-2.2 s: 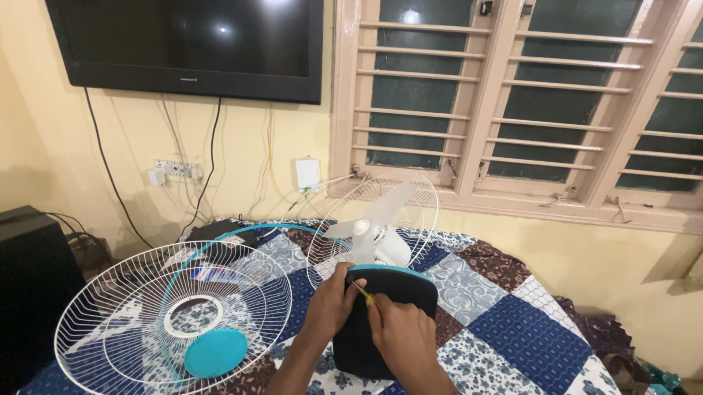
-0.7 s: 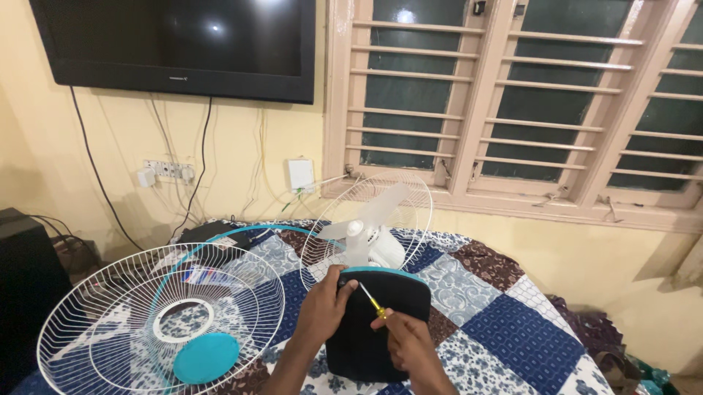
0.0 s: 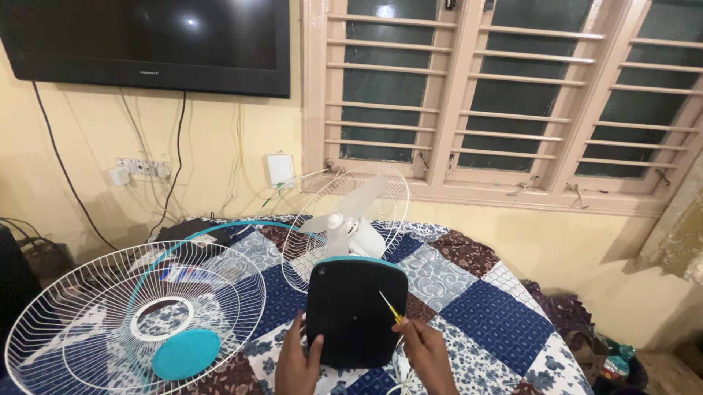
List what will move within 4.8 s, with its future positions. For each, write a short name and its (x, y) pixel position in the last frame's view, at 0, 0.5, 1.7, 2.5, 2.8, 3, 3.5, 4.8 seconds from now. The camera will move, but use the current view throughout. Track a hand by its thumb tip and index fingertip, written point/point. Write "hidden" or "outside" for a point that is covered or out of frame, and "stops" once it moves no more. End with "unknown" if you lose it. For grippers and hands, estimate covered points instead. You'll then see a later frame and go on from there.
yellow-handled screwdriver: (398, 318) (437, 336) (462, 363) (456, 356) (451, 357) (448, 364) stops
white wire fan grille with teal cap: (138, 318) (138, 318) (138, 318) (138, 318) (138, 318) (138, 318) (138, 318) (194, 291)
left hand: (321, 335)/(298, 313) (317, 363)/(319, 351) (421, 355)/(428, 345) (365, 350)/(359, 338) (305, 350)/(299, 341) (278, 347)/(271, 338) (305, 365)/(298, 343) (224, 357)/(231, 345)
right hand: (404, 318)/(392, 330) (439, 339)/(440, 337) (464, 358)/(466, 355) (455, 356)/(460, 350) (433, 345)/(444, 332) (391, 337)/(418, 307) (368, 336)/(389, 316) outside/(285, 384)

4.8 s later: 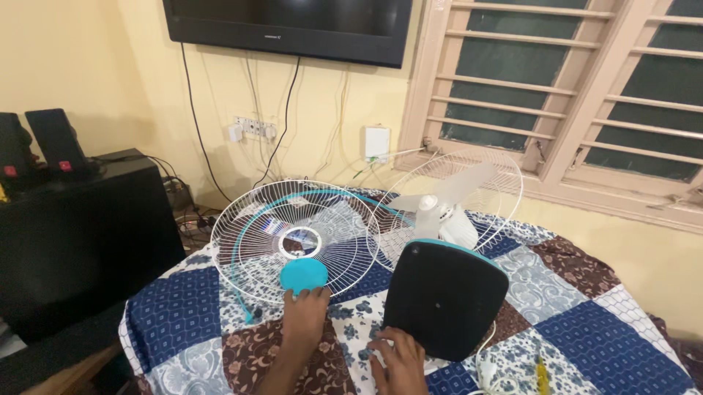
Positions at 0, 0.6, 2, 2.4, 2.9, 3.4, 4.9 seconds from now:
small black rubber foot: hidden hidden hidden hidden (474, 323) (453, 315) (450, 310)
left hand: (319, 306)/(324, 297) (269, 328)/(249, 313) (311, 324)/(308, 310) (402, 293)/(396, 284) (456, 305)/(450, 297) (451, 312)/(443, 304) (445, 316)/(446, 306)
right hand: (374, 358)/(370, 345) (360, 352)/(358, 341) (382, 339)/(382, 331) (447, 346)/(448, 336) (475, 331)/(476, 315) (458, 320)/(455, 313) (457, 320)/(446, 310)

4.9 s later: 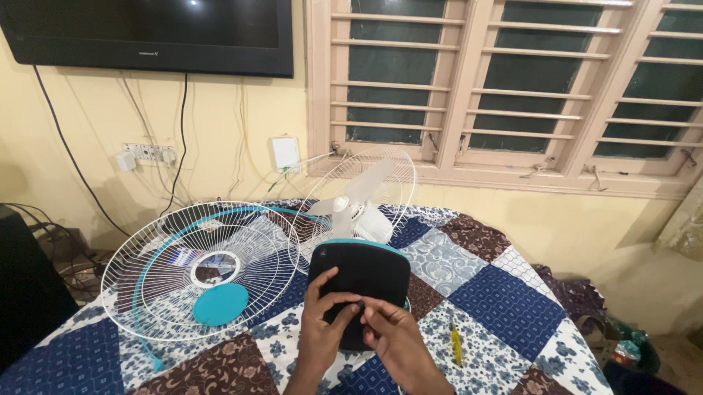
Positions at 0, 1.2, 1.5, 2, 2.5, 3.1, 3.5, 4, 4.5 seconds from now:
small black rubber foot: (361, 302) (383, 284) (383, 285) (377, 289) (382, 294) (379, 302) (375, 306) (335, 293) (338, 256)
left hand: (357, 309)/(357, 299) (368, 293)/(365, 272) (376, 292)/(379, 278) (371, 295)/(374, 283) (361, 298)/(363, 280) (374, 309)/(378, 293) (372, 312)/(374, 296) (338, 299)/(336, 287) (339, 263)/(337, 249)
right hand: (369, 310)/(359, 303) (385, 290)/(382, 285) (385, 291)/(382, 285) (381, 294)/(375, 289) (384, 303)/(382, 297) (379, 308)/(377, 305) (378, 313)/(373, 309) (392, 313)/(395, 317) (402, 312)/(402, 309)

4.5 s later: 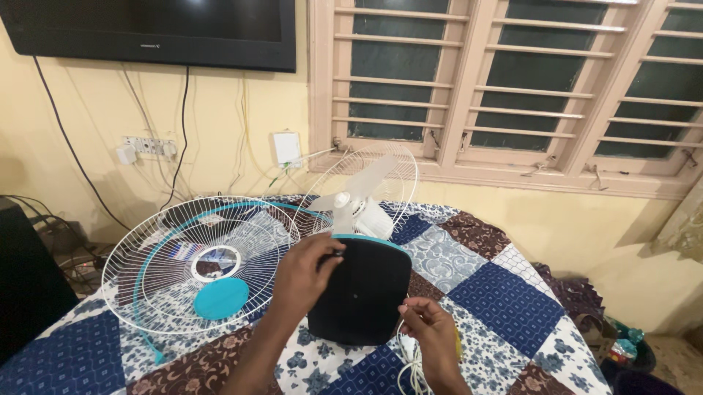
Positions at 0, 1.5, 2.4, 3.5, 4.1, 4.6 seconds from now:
small black rubber foot: (339, 252) (364, 271) (366, 270) stops
left hand: (340, 259)/(338, 245) (363, 280)/(367, 268) (366, 280)/(366, 266) stops
right hand: (403, 309)/(402, 306) (387, 273)/(387, 267) (373, 273)/(372, 265) (373, 274)/(372, 267) (380, 280)/(374, 273) (371, 275)/(378, 277)

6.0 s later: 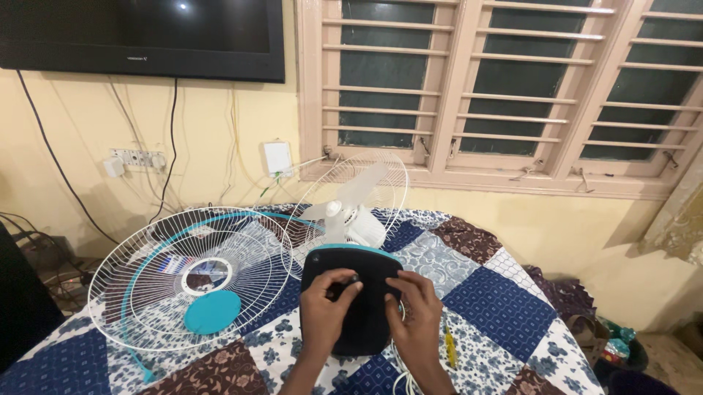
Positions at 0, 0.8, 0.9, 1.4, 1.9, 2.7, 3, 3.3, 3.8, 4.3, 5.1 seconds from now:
small black rubber foot: (357, 279) (354, 283) (357, 287) (364, 288) (381, 297) (394, 289) (391, 290) (393, 289) (408, 283) (406, 281) (394, 272)
left hand: (357, 285)/(351, 273) (352, 285)/(354, 284) (357, 289)/(355, 286) (362, 293)/(353, 294) (379, 301)/(384, 291) (391, 292)/(391, 285) (388, 294)/(387, 289) (389, 296)/(390, 287) (385, 270)/(388, 243) (388, 282)/(387, 248) (382, 278)/(384, 247)
right hand: (388, 296)/(390, 281) (382, 296)/(383, 282) (387, 293)/(387, 281) (373, 298)/(373, 287) (387, 297)/(387, 300) (397, 298)/(399, 285) (396, 295)/(395, 287) (395, 293)/(399, 288) (408, 289)/(407, 287) (406, 283)/(406, 281) (392, 273)/(397, 271)

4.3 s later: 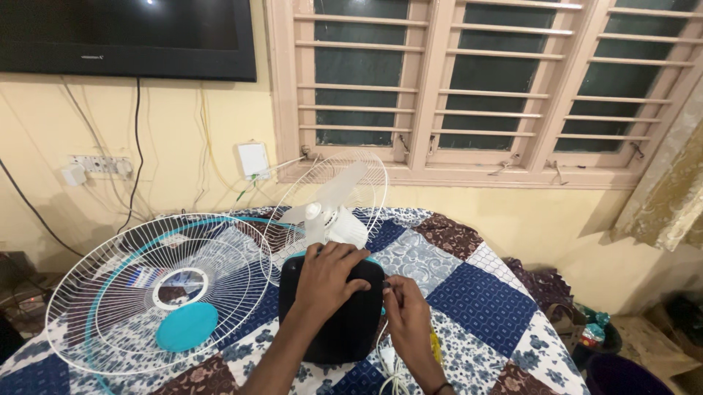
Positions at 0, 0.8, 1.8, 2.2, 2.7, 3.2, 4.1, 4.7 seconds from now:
yellow-handled screwdriver: (436, 347) (436, 347) hidden hidden (436, 347) (439, 337) (399, 313) (382, 307)
small black rubber foot: (387, 285) (374, 277) (373, 273) hidden hidden hidden hidden hidden
left hand: (368, 288)/(366, 253) (362, 284)/(363, 252) (369, 273)/(366, 255) (369, 275)/(365, 255) (369, 277)/(365, 257) (368, 276)/(365, 254) stops
right hand: (387, 288)/(387, 285) (372, 279)/(378, 275) (377, 277)/(391, 264) (413, 300)/(414, 297) (437, 342)/(444, 332) (435, 342)/(438, 336) (397, 315)/(398, 291) (381, 315)/(383, 289)

